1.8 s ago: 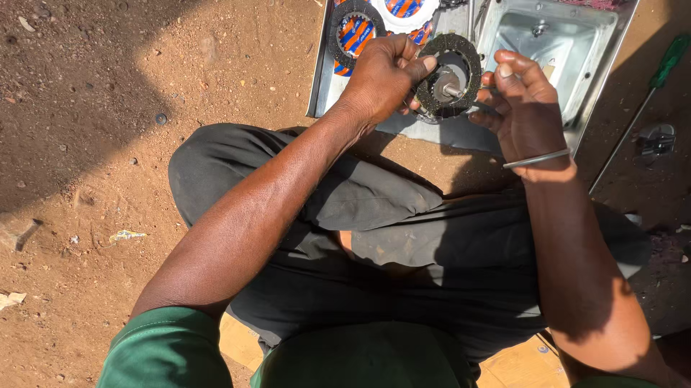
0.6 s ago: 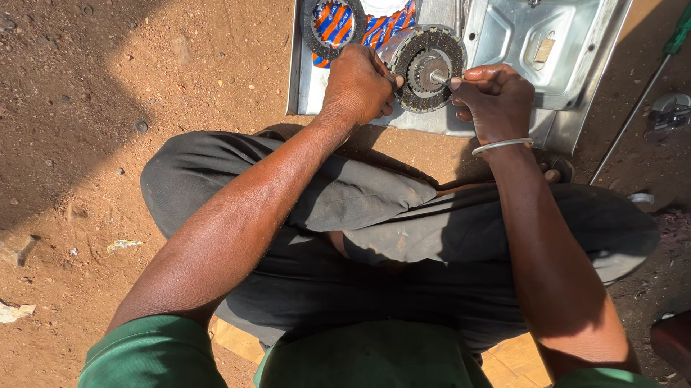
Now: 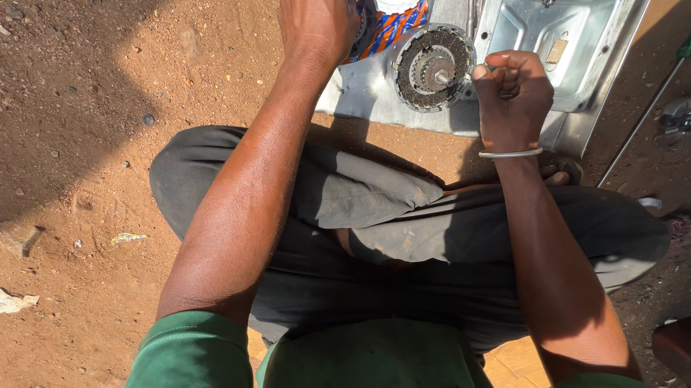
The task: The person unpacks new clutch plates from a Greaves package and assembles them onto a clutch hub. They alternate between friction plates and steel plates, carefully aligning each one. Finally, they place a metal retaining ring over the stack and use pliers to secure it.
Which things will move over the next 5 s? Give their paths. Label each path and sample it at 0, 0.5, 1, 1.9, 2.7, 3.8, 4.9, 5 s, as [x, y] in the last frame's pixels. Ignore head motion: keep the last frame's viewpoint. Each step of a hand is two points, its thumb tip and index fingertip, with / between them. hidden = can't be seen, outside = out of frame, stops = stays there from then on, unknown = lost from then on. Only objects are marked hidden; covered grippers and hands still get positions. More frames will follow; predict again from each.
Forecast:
dark grey toothed clutch plate: [360, 27] [357, 25] [454, 99] [452, 64] [438, 69] stops
left hand: outside outside [447, 70]/[446, 58] [419, 48]/[404, 57] [409, 52]/[401, 32] [413, 58]/[406, 37] [420, 56]/[410, 37] [418, 55]/[407, 37]
right hand: [476, 70]/[490, 64] [484, 66]/[495, 59] [472, 96]/[467, 93] [449, 98]/[454, 99] [446, 102]/[438, 111] [448, 95]/[454, 111] [421, 114]/[423, 94] [420, 117]/[419, 94]

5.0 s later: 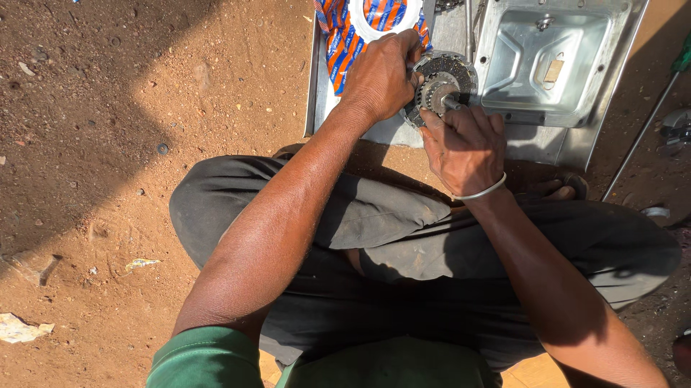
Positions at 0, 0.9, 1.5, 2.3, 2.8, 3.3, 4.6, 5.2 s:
silver steel clutch plate: [385, 12] [385, 12] [385, 12] [385, 12] [391, 8] [472, 83] [429, 90] [439, 90]
left hand: [419, 78]/[409, 62] [427, 75]/[416, 60] [422, 78]/[411, 64] [418, 79]/[413, 61] outside [441, 79]/[428, 92] [395, 105]/[371, 97] [409, 97]/[391, 91]
right hand: [424, 136]/[423, 115] [466, 120]/[478, 108] [462, 95]/[481, 87] [467, 96]/[488, 84] outside [496, 106]/[528, 76] [457, 95]/[466, 83] [461, 94]/[466, 100]

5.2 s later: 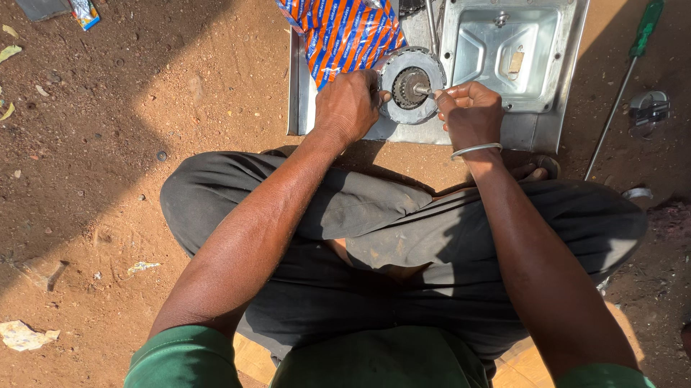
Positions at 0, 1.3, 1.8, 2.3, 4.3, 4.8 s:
orange and blue striped plastic packet: [343, 32] hidden [153, 36] [154, 47] stops
square metal oil pan: [504, 56] [504, 56] [503, 52] [515, 29] [508, 29] [508, 29]
right hand: [437, 93]/[443, 98] [449, 88]/[459, 77] [455, 132]/[471, 95] [510, 76]/[511, 63] unknown

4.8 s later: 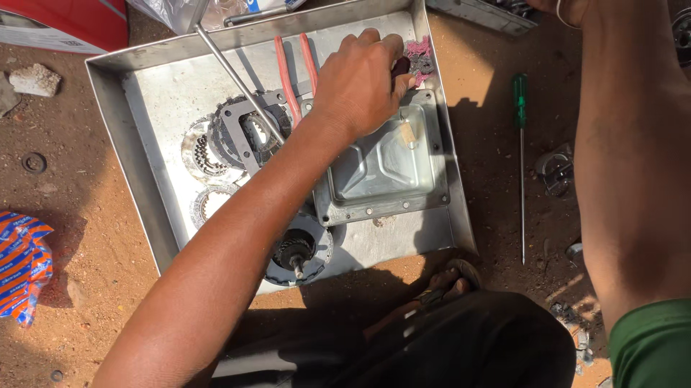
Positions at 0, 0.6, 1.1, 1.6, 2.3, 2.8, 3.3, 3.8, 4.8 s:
pink and grey rag: [417, 60] [329, 37] outside outside outside [349, 346] [189, 295] stops
thin metal retaining ring: hidden hidden hidden hidden [336, 290] [413, 236] [338, 266] [339, 322] [308, 385]
left hand: [402, 84]/[388, 62] [307, 23]/[294, 41] [52, 279]/[58, 282] outside [263, 360]/[259, 332] [332, 327]/[355, 323] [282, 283]/[300, 257] [280, 350]/[311, 345] outside

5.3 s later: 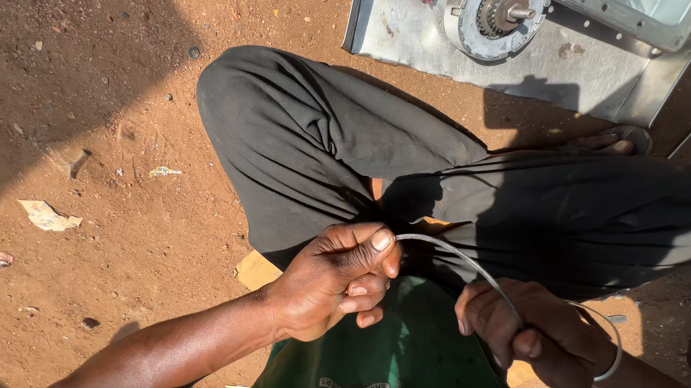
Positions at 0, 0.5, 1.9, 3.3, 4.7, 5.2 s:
thin metal retaining ring: [453, 275] [492, 146] [487, 28] [488, 23] [490, 34] [497, 28]
left hand: [382, 230]/[383, 274] [418, 126]/[429, 161] [454, 64]/[430, 3] [456, 61]/[433, 3] [459, 68]/[443, 7] [464, 67]/[445, 11]
right hand: [528, 329]/[512, 354] [576, 168]/[535, 195] [542, 22]/[537, 41] [536, 27]/[540, 24] [554, 24]/[532, 68] [561, 11]/[538, 60]

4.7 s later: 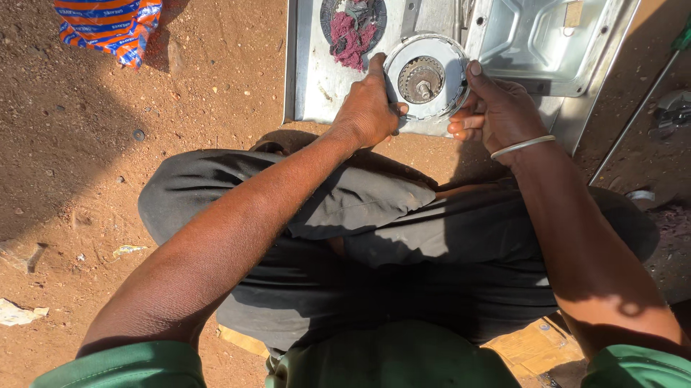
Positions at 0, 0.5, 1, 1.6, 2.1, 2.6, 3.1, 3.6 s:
thin metal retaining ring: [425, 77] [429, 75] [428, 76] [429, 77] [425, 79] [429, 76] [514, 66] [544, 6]
left hand: [403, 110]/[379, 54] [407, 107]/[381, 56] [400, 119]/[375, 72] [409, 120]/[399, 132] [409, 118]/[406, 129] [414, 112]/[396, 124] [411, 110]/[387, 33] [424, 107]/[423, 60]
right hand: [479, 67]/[468, 103] [482, 59]/[472, 95] [462, 92]/[471, 102] [482, 63]/[479, 91] [478, 68]/[477, 103] [474, 65]/[484, 70] [580, 35]/[582, 40] [570, 15]/[568, 26]

